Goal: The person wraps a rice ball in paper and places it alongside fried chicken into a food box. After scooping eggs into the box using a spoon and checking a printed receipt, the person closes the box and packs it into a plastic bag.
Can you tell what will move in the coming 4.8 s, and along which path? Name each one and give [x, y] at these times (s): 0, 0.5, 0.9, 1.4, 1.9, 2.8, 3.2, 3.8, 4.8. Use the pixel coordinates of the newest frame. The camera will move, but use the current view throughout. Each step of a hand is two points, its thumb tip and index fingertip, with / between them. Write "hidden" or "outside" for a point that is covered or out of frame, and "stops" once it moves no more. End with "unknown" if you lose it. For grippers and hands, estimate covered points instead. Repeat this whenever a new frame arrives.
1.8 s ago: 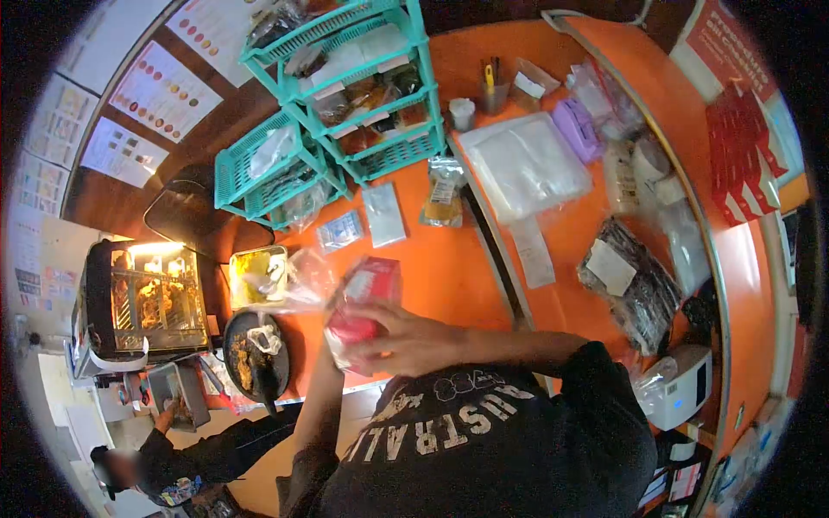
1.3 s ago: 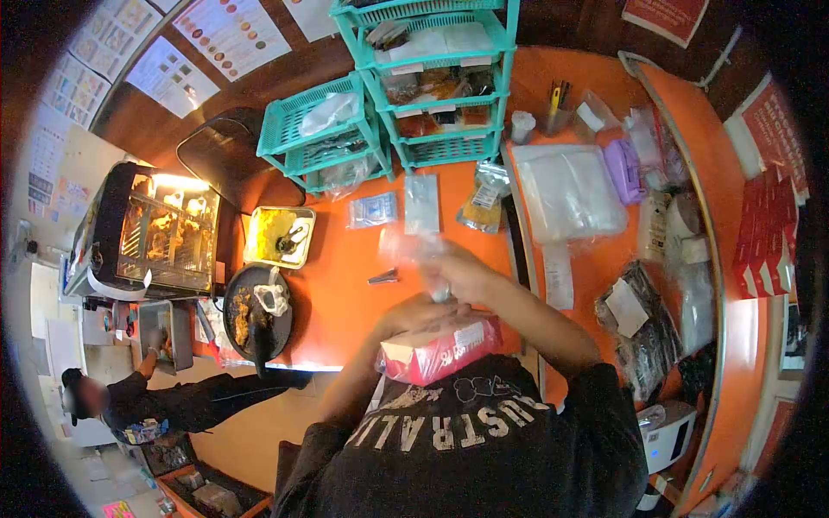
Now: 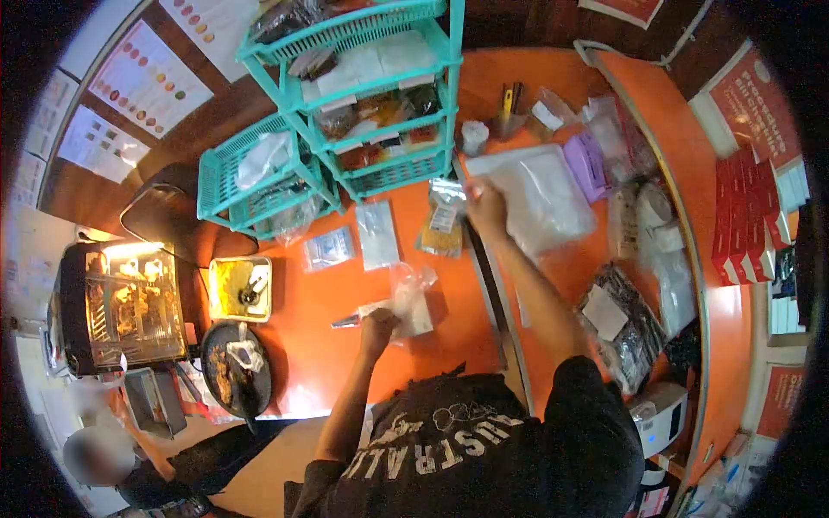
red and white food box: [402, 315] [403, 315] [405, 323] [404, 313] [407, 320] [403, 337] [402, 338] [403, 324] [405, 307]
clear plastic bag: [408, 298] [403, 296] [405, 303] [416, 325] [410, 302] [409, 308] [410, 305] [411, 303] [376, 310]
right hand: [465, 192]/[468, 189] [480, 134]/[481, 138] [501, 113]/[500, 112] [416, 310]/[416, 310] [413, 325]/[409, 322] [415, 315]/[409, 313] [414, 314]/[409, 311] [409, 319]/[404, 313] [401, 324]/[406, 324]

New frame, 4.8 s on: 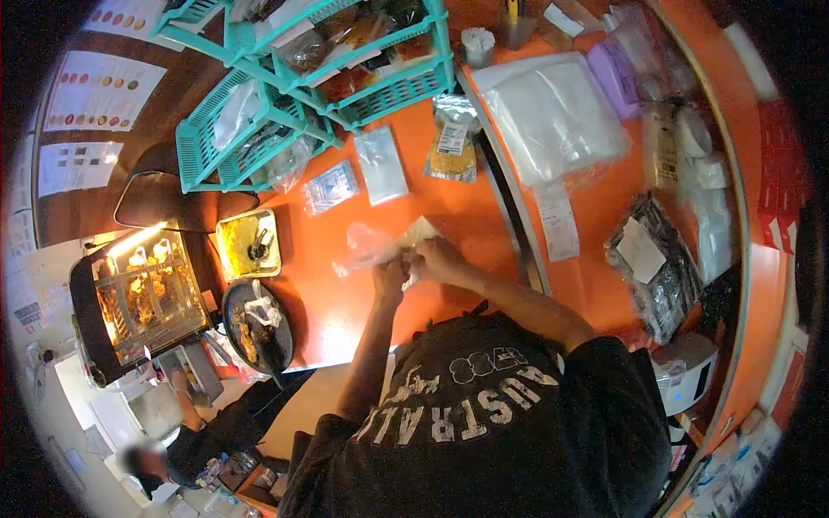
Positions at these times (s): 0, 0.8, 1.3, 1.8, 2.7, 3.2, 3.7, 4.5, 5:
red and white food box: [414, 246] [413, 246] [415, 243] [414, 244] [415, 251] [415, 257] [407, 268] stops
clear plastic bag: [382, 253] [396, 262] [401, 264] [400, 265] [410, 266] [409, 272] [398, 268] stops
printed paper receipt: [557, 221] [557, 221] [557, 221] [557, 221] [557, 221] [557, 221] [557, 221] [536, 253] [495, 287]
small blue metal stapler: [355, 264] [355, 264] [355, 264] [355, 264] [355, 264] [355, 264] [355, 264] [345, 270] [356, 287]
left hand: [402, 252]/[408, 253] [403, 267]/[401, 255] [416, 267]/[411, 265] [417, 265]/[410, 264] [405, 266]/[410, 252] [409, 280]/[409, 276] [338, 288]/[327, 275] [346, 288]/[341, 293] [388, 309]/[391, 302]
right hand: [414, 262]/[420, 261] [422, 254]/[418, 249] [422, 257]/[419, 255] [423, 255]/[420, 252] [439, 256]/[434, 250] [445, 261]/[439, 257] [555, 224]/[578, 203] [537, 254]/[530, 252] [493, 294]/[489, 285]

